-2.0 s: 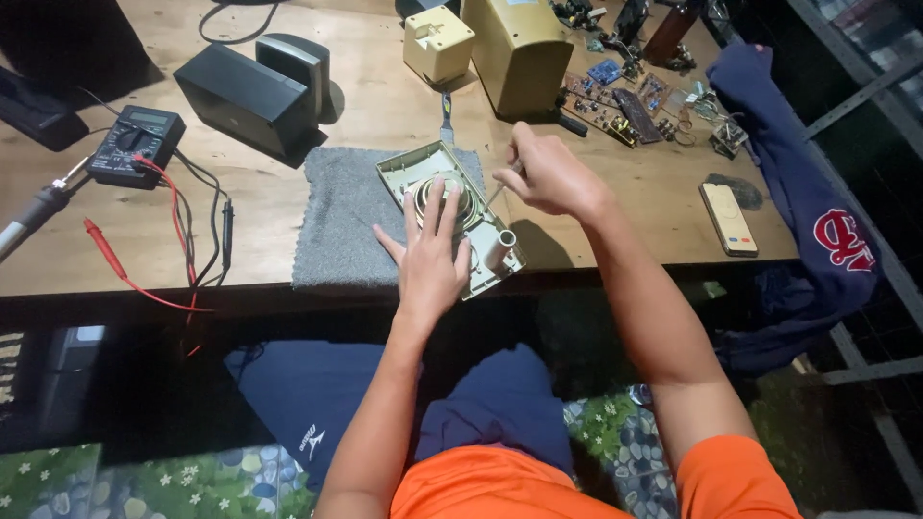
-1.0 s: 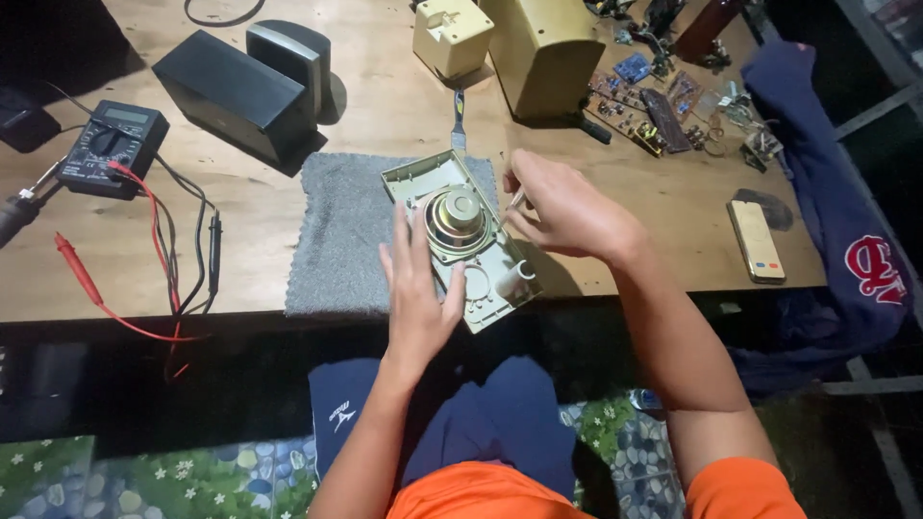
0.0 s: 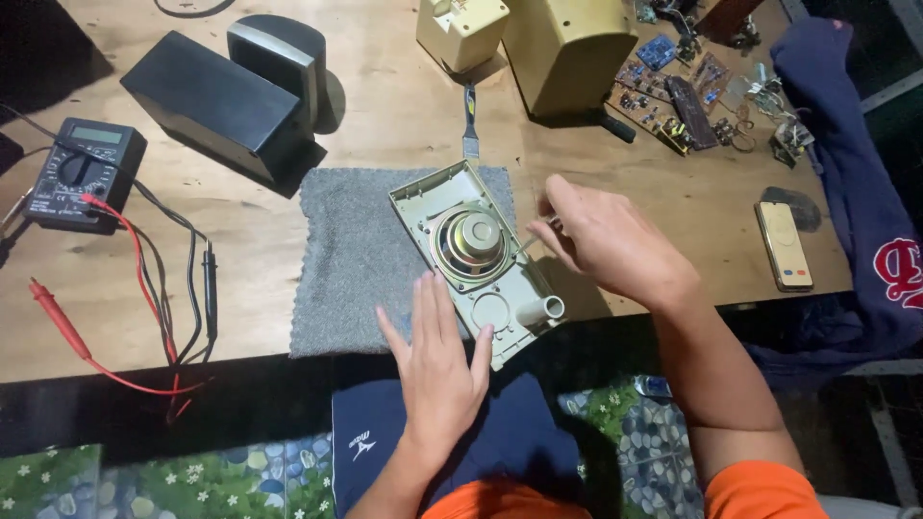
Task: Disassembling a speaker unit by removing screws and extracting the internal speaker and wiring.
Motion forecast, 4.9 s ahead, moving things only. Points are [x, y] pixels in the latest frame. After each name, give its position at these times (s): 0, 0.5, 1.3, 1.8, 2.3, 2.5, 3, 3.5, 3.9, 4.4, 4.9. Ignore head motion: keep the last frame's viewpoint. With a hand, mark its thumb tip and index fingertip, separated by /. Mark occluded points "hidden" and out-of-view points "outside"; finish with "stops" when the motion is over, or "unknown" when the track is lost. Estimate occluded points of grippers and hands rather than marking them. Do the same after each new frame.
small clear-handled screwdriver: [544, 229] [542, 220] [543, 223] [546, 226] [546, 225] [548, 225] [543, 228] [557, 220] [557, 223] [564, 209] [533, 255]
left hand: [489, 327]/[438, 276] [525, 345]/[481, 286] [533, 343]/[455, 290] stops
right hand: [530, 231]/[548, 218] [525, 227]/[543, 211] [526, 228]/[550, 210] [530, 229]/[554, 214] [535, 224]/[553, 208] [540, 237]/[546, 215] [530, 241]/[540, 223] [541, 229]/[558, 216] [539, 232]/[558, 218] [551, 217]/[553, 212] [516, 263]/[516, 257]

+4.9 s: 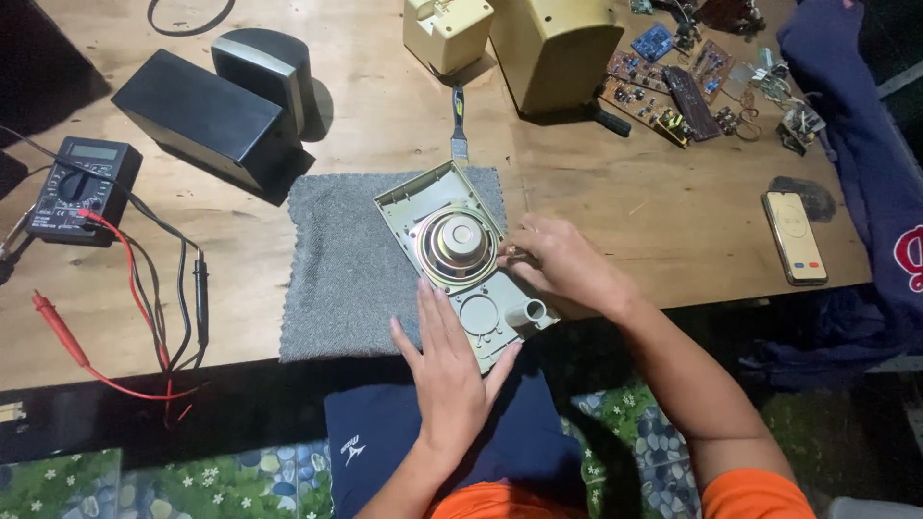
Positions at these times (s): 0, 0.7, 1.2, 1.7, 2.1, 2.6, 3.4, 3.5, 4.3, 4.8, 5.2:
small clear-handled screwdriver: [518, 255] [523, 159] [529, 153] [562, 131] [449, 203] [435, 199] [438, 194] [438, 192] [437, 195] [436, 190] [429, 190]
left hand: [519, 341]/[438, 293] [521, 342]/[438, 293] [520, 341]/[437, 293] [521, 341]/[437, 293] [533, 355]/[436, 295] [524, 345]/[437, 295] stops
right hand: [501, 264]/[501, 258] [520, 164]/[516, 163] [526, 155]/[515, 148] [556, 116]/[553, 128] [429, 201]/[432, 199] [411, 202]/[420, 202] [412, 192]/[427, 200] [411, 191]/[428, 201] [402, 197]/[432, 199] [402, 194]/[434, 196] [398, 202]/[416, 197]

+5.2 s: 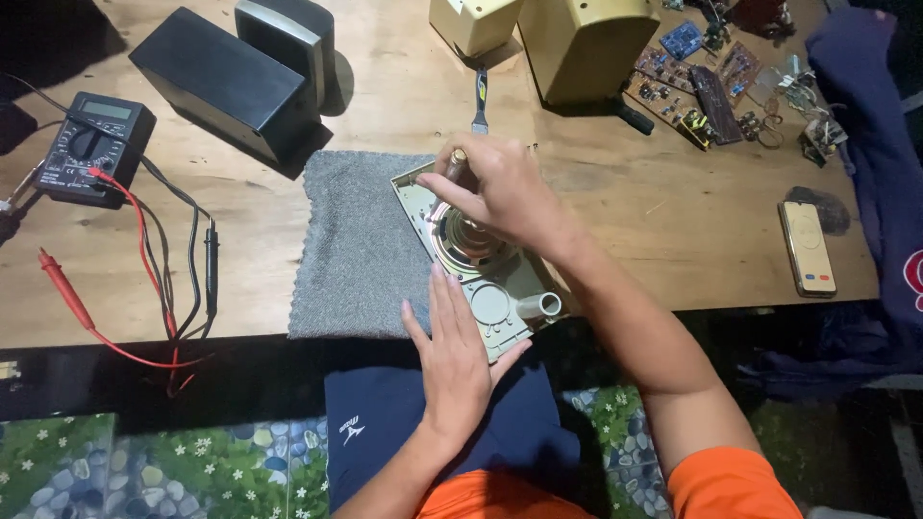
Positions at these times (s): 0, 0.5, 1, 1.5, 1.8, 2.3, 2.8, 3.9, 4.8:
small clear-handled screwdriver: [454, 172] [448, 179] [445, 185] [445, 180] [448, 178] [446, 185] [451, 189] [444, 194] [445, 185]
left hand: [532, 337]/[451, 280] [532, 336]/[452, 280] [532, 337]/[451, 280] [532, 337]/[451, 280] [531, 337]/[452, 280] [531, 336]/[451, 279] [526, 339]/[452, 278] [516, 339]/[426, 252] [523, 341]/[435, 249]
right hand: [421, 181]/[440, 178] [438, 189]/[441, 167] [429, 173]/[442, 158] [437, 186]/[442, 167] [428, 179]/[451, 163] [435, 183]/[448, 169] [440, 189]/[446, 173] [424, 191]/[441, 171] [437, 180]/[449, 166]

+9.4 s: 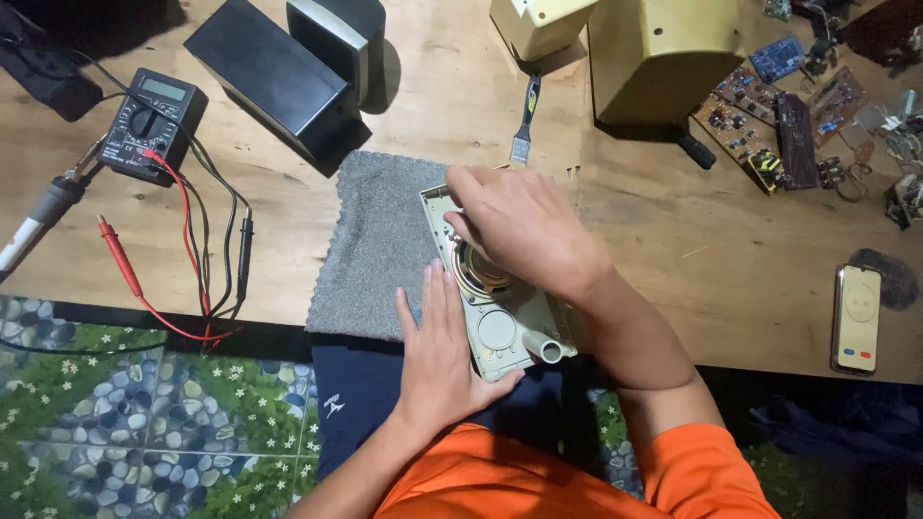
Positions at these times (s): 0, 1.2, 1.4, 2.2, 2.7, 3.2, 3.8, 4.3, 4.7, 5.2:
small clear-handled screwdriver: [460, 226] [460, 231] [455, 233] [459, 229] [458, 233] [452, 233] [468, 190] [528, 199] [517, 211] [520, 218]
right hand: [450, 216]/[473, 201] [453, 216]/[460, 201] [455, 232]/[444, 210] [451, 232]/[448, 204] [460, 227]/[453, 205] [456, 238]/[442, 211] [458, 188]/[452, 178] [452, 236]/[460, 228] [449, 235]/[448, 246] [457, 227]/[452, 237]

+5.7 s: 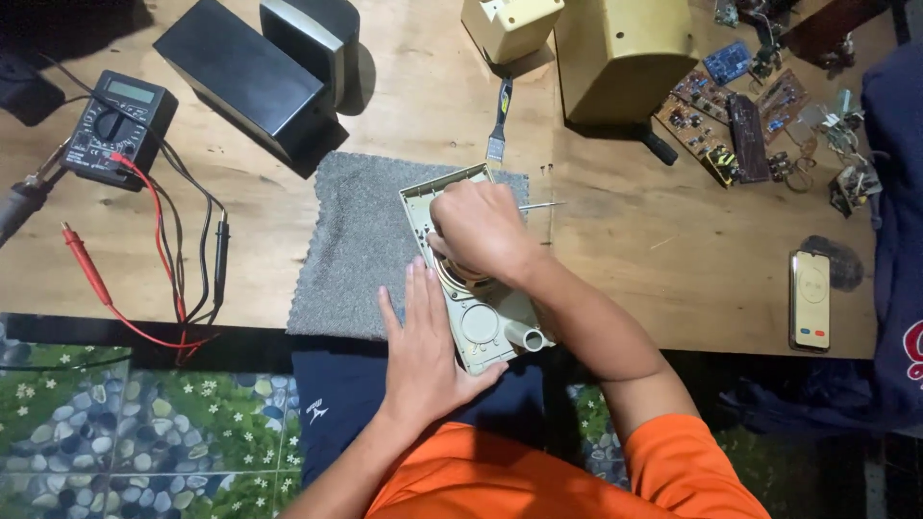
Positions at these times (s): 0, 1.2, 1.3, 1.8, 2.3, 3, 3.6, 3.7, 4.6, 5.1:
beige speaker front panel with driver: [472, 268] [476, 269] [476, 268] [477, 270] [484, 268] [593, 246] [567, 256] [544, 263] [482, 274] [481, 276]
small clear-handled screwdriver: [525, 208] [434, 222] [439, 216] [429, 221] [492, 197] [635, 180] [608, 202] [571, 214] [554, 277] [551, 283]
left hand: [503, 369]/[433, 270] [505, 368]/[434, 273] [505, 368]/[434, 272] [506, 369]/[433, 272] [528, 368]/[453, 270] [659, 316]/[612, 245] [569, 298]/[567, 266] [546, 295]/[549, 267] [480, 321]/[444, 283] [453, 295]/[419, 259]
right hand: [435, 237]/[452, 234] [427, 241]/[424, 229] [431, 236]/[427, 229] [422, 235]/[426, 229] [466, 216]/[454, 210] [610, 181]/[602, 169] [578, 183]/[561, 177] [545, 197]/[535, 189] [519, 305]/[540, 262] [519, 283]/[520, 255]

